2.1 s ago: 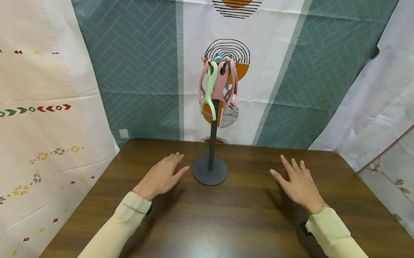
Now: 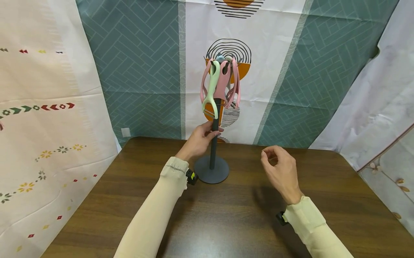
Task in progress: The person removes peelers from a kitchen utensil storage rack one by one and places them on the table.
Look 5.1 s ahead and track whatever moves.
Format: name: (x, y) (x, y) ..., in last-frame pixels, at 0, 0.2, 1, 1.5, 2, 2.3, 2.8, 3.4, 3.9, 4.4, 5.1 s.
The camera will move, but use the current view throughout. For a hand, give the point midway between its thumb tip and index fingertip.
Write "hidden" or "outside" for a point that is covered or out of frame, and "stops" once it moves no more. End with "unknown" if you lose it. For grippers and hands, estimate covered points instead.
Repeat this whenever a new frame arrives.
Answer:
light green peeler: (211, 90) (211, 90) (211, 90) (211, 90) (211, 90) (211, 90) (211, 90) (211, 90) (211, 90) (227, 91) (226, 90)
left hand: (219, 130) (218, 130) (219, 131) (217, 131) (213, 132) (212, 131) (210, 132) (211, 132) (212, 131) (211, 127) (211, 128)
right hand: (263, 154) (260, 152) (252, 140) (248, 131) (242, 127) (242, 125) (238, 121) (235, 116) (226, 112) (219, 110) (218, 107)

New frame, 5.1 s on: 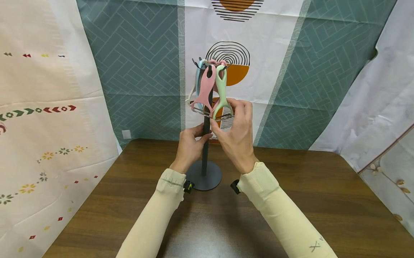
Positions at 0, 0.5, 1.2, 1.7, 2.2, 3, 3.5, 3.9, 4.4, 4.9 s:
light green peeler: (222, 92) (223, 90) (225, 88) (233, 97) (240, 108) (248, 127) (253, 135) (254, 142) (252, 148) (253, 152)
right hand: (216, 109) (218, 107) (219, 106) (226, 113) (234, 123) (242, 140) (248, 148) (249, 153) (247, 160) (249, 164)

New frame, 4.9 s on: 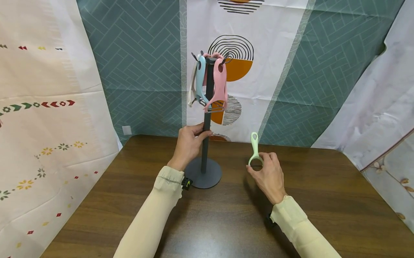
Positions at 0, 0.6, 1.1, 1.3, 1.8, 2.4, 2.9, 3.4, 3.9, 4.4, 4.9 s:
light green peeler: (256, 150) (253, 153) (250, 156) (247, 156) (247, 155) (246, 157) (245, 158) (246, 159) stops
right hand: (251, 162) (249, 165) (246, 167) (244, 169) (244, 168) (243, 170) (242, 170) (243, 167) (241, 151) (237, 142) (234, 134)

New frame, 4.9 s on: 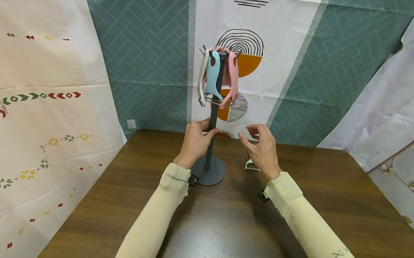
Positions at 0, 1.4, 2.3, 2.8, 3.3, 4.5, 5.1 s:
pink peeler: (233, 80) (233, 80) (233, 80) (233, 80) (233, 80) (236, 78) (240, 73)
right hand: (241, 132) (237, 113) (230, 104) (225, 98) (222, 97) (227, 94) (231, 91)

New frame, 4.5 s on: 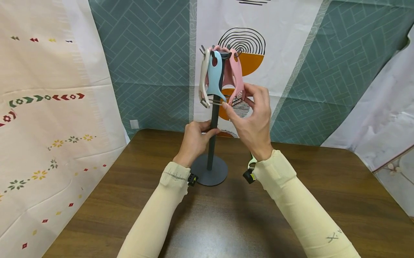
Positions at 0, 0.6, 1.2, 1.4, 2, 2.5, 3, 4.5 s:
pink peeler: (238, 78) (242, 73) (252, 74) (254, 78) (261, 94) (263, 107) (266, 116) (273, 137)
right hand: (229, 94) (233, 90) (241, 91) (245, 93) (252, 106) (257, 118) (260, 125) (268, 148)

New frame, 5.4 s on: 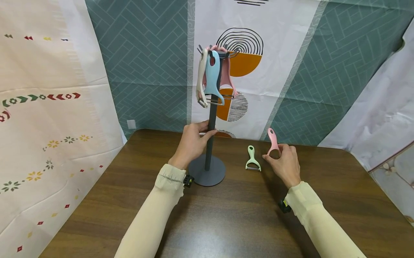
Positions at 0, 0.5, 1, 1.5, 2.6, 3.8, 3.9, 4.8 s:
pink peeler: (274, 144) (273, 146) (273, 150) (274, 152) (271, 156) stops
right hand: (269, 152) (269, 154) (270, 157) (271, 160) (268, 164) (267, 166) stops

